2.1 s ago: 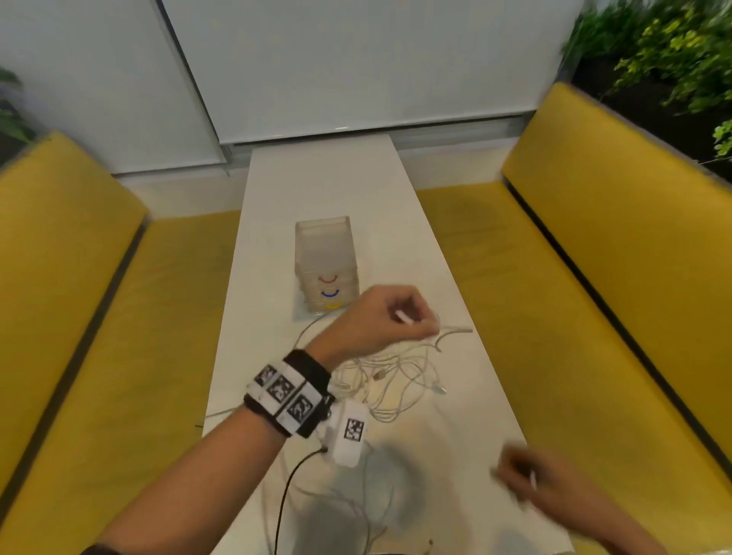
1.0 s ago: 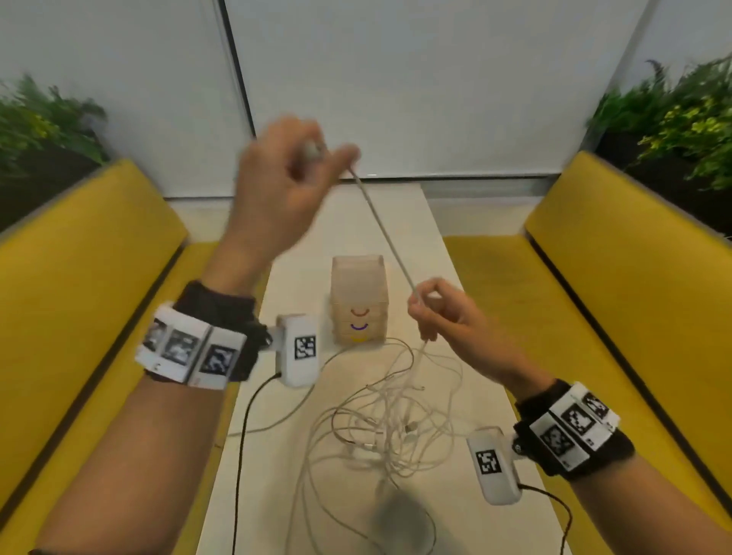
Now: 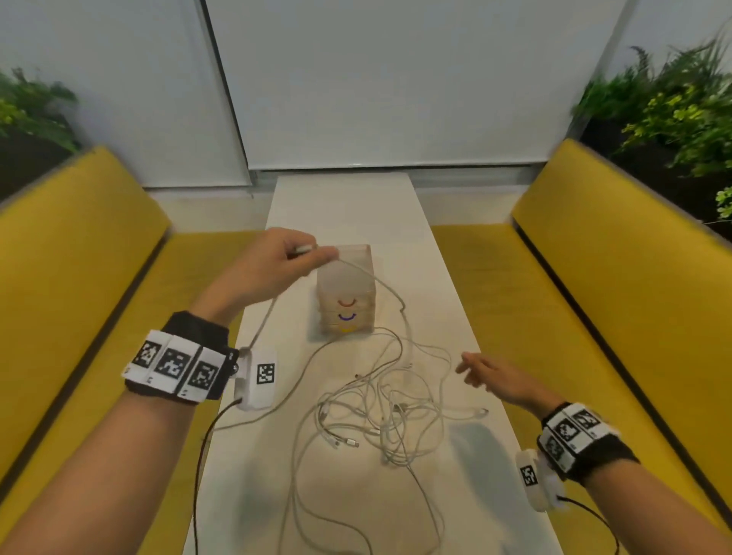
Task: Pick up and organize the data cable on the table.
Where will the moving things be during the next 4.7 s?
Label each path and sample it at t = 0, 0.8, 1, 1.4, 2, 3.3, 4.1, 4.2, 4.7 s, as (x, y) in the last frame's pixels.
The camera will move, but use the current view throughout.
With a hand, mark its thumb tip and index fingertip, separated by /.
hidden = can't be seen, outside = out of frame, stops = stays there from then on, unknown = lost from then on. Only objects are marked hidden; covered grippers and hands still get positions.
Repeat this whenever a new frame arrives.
bunch of white data cables: (383, 406) (390, 418) (395, 406) (384, 391) (378, 381) (350, 415) (341, 421) (345, 409) (365, 377)
left hand: (337, 252)/(290, 271) (436, 367)/(445, 360) (397, 304)/(414, 312) (399, 299)/(407, 284) (292, 237)/(288, 256) (271, 245)/(252, 259) (281, 244)/(270, 273) (292, 250)/(294, 267) (369, 269)/(372, 289)
right hand: (462, 355)/(456, 376) (472, 364)/(471, 373) (469, 325)/(458, 322) (405, 294)/(393, 287) (383, 329)/(390, 348) (469, 411)/(478, 420) (416, 408)/(421, 409) (413, 386)/(417, 390) (367, 294)/(374, 297)

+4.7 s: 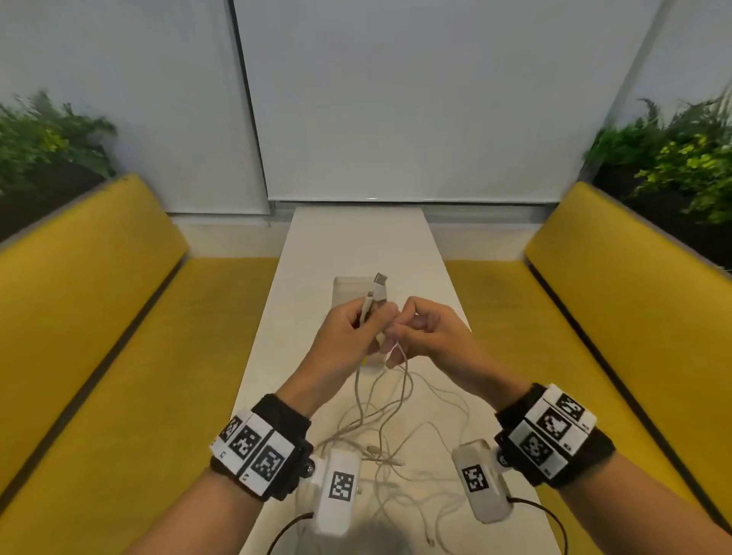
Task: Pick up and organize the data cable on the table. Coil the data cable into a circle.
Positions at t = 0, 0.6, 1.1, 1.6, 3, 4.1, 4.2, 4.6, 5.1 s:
bunch of white data cables: (383, 418) (366, 439) (333, 440) (325, 471) (327, 457) (354, 469) (352, 465) (360, 471) (344, 448)
left hand: (391, 305)/(392, 325) (372, 290)/(388, 298) (156, 156)/(203, 183) (232, 168)/(222, 202) (302, 245)/(298, 255) (320, 266)/(332, 303) (269, 230)/(290, 262) (390, 331)/(379, 334) (194, 166)/(171, 204)
right hand: (388, 331)/(395, 334) (369, 352)/(382, 366) (435, 371)/(456, 398) (407, 439)/(405, 399) (376, 400)/(380, 402) (346, 339)/(347, 329) (355, 359)/(365, 381) (382, 328)/(388, 349) (453, 347)/(481, 377)

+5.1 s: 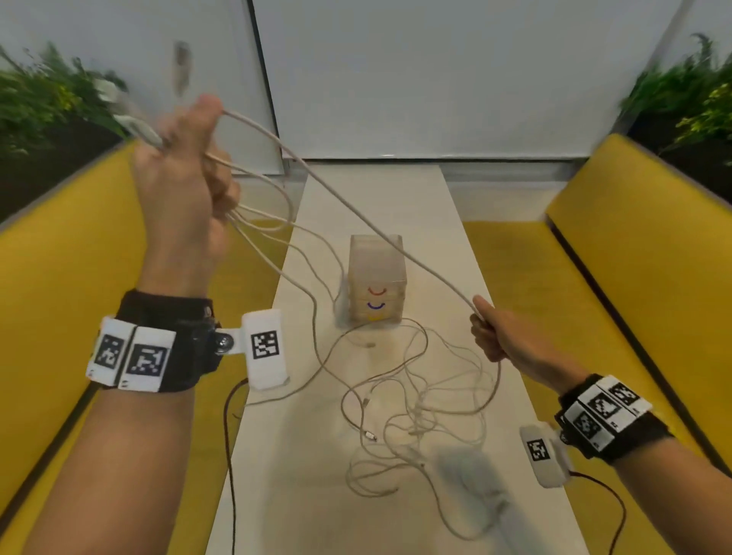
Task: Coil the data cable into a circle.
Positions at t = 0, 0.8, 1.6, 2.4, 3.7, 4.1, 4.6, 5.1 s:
bunch of white data cables: (366, 383) (343, 370) (315, 379) (384, 411) (358, 393) (366, 406) (392, 383) (388, 333)
left hand: (217, 105)/(197, 144) (246, 127)/(243, 182) (289, 213)/(302, 244) (312, 222)/(325, 252) (169, 145)/(156, 201) (277, 178)/(278, 203) (318, 183)/(307, 218) (184, 151)/(182, 185)
right hand: (471, 297)/(498, 326) (400, 379)/(382, 383) (358, 395)/(359, 394) (354, 287)/(363, 319) (532, 225)/(551, 269) (507, 316)/(518, 325) (352, 334)/(384, 350) (488, 407)/(504, 412)

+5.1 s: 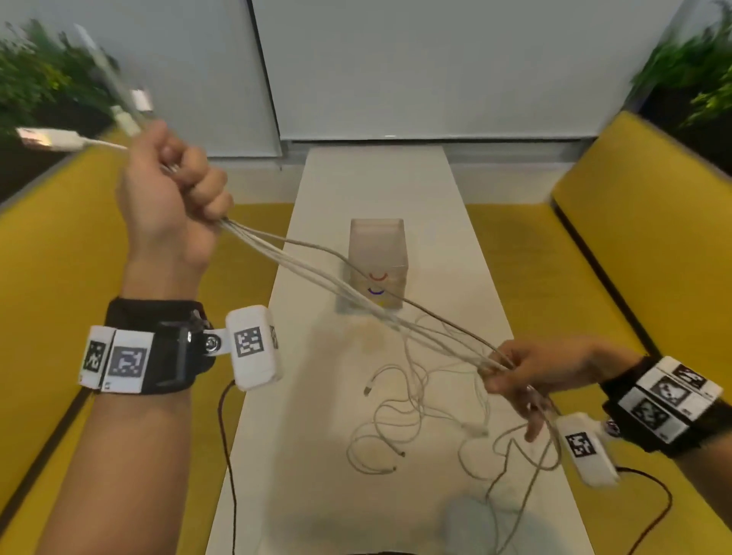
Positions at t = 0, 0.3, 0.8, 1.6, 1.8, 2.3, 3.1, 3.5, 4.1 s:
bunch of white data cables: (389, 320) (372, 405) (308, 420) (385, 388) (386, 389) (381, 399) (347, 379) (350, 388) (356, 400)
left hand: (170, 129)/(168, 166) (306, 209)/(294, 238) (288, 299)/(280, 292) (351, 251)/(359, 261) (319, 227)/(338, 255) (372, 224)/(361, 232) (165, 164)/(168, 194) (224, 194)/(208, 213) (286, 210)/(277, 232)
right hand: (490, 395)/(507, 400) (450, 329)/(429, 350) (375, 385)/(371, 381) (360, 282)/(350, 273) (375, 276)/(374, 286) (375, 255)/(373, 274) (453, 299)/(489, 310) (514, 255)/(520, 278) (441, 413)/(443, 425)

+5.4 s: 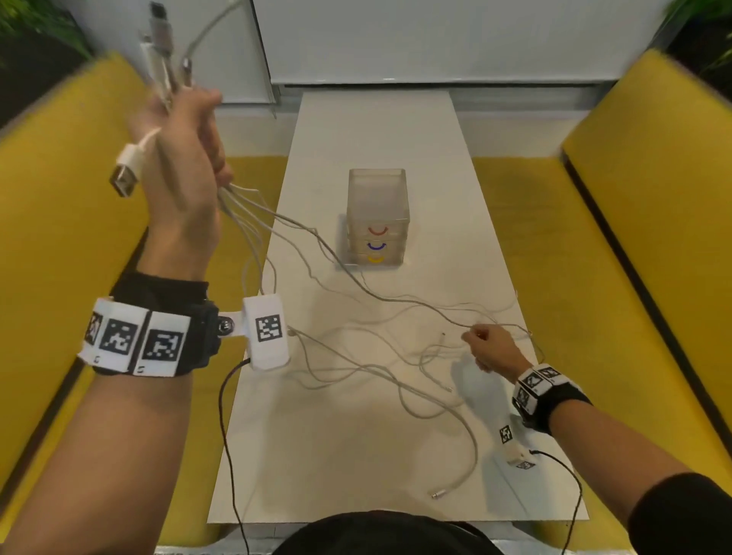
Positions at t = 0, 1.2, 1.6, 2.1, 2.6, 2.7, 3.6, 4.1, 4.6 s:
bunch of white data cables: (349, 355) (335, 324) (354, 293) (389, 265) (374, 271) (360, 271) (390, 294) (398, 258) (375, 243)
left hand: (209, 95)/(194, 120) (295, 169)/(272, 148) (336, 167)/(294, 164) (233, 67)/(201, 127) (171, 15)/(149, 82) (198, 24)/(175, 89) (313, 122)/(278, 170) (216, 81)/(219, 159) outside/(228, 53)
right hand: (463, 334)/(474, 348) (346, 301)/(358, 279) (337, 241)/(342, 274) (385, 266)/(388, 273) (417, 331)/(419, 330) (426, 352)/(426, 317) (353, 257)/(393, 277) (380, 269)/(411, 288) (447, 257)/(469, 259)

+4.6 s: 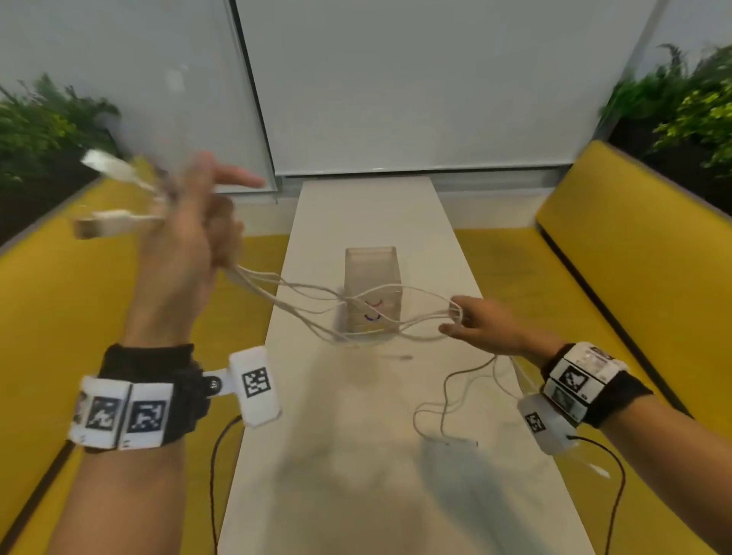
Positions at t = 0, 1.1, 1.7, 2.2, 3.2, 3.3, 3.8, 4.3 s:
bunch of white data cables: (372, 320) (329, 438) (332, 436) (344, 418) (377, 372) (375, 371) (369, 387) (364, 379)
left hand: (199, 157)/(257, 189) (327, 269)/(295, 293) (326, 293)/(332, 292) (348, 273)/(351, 277) (385, 290)/(387, 319) (393, 302)/(387, 331) (408, 318)/(404, 320) (398, 306)/(393, 314)
right hand: (438, 328)/(458, 329) (452, 418)/(436, 432) (443, 448)/(442, 453) (408, 346)/(403, 345) (377, 254)/(357, 246) (396, 232)/(390, 218) (351, 285)/(344, 272) (376, 256)/(349, 283)

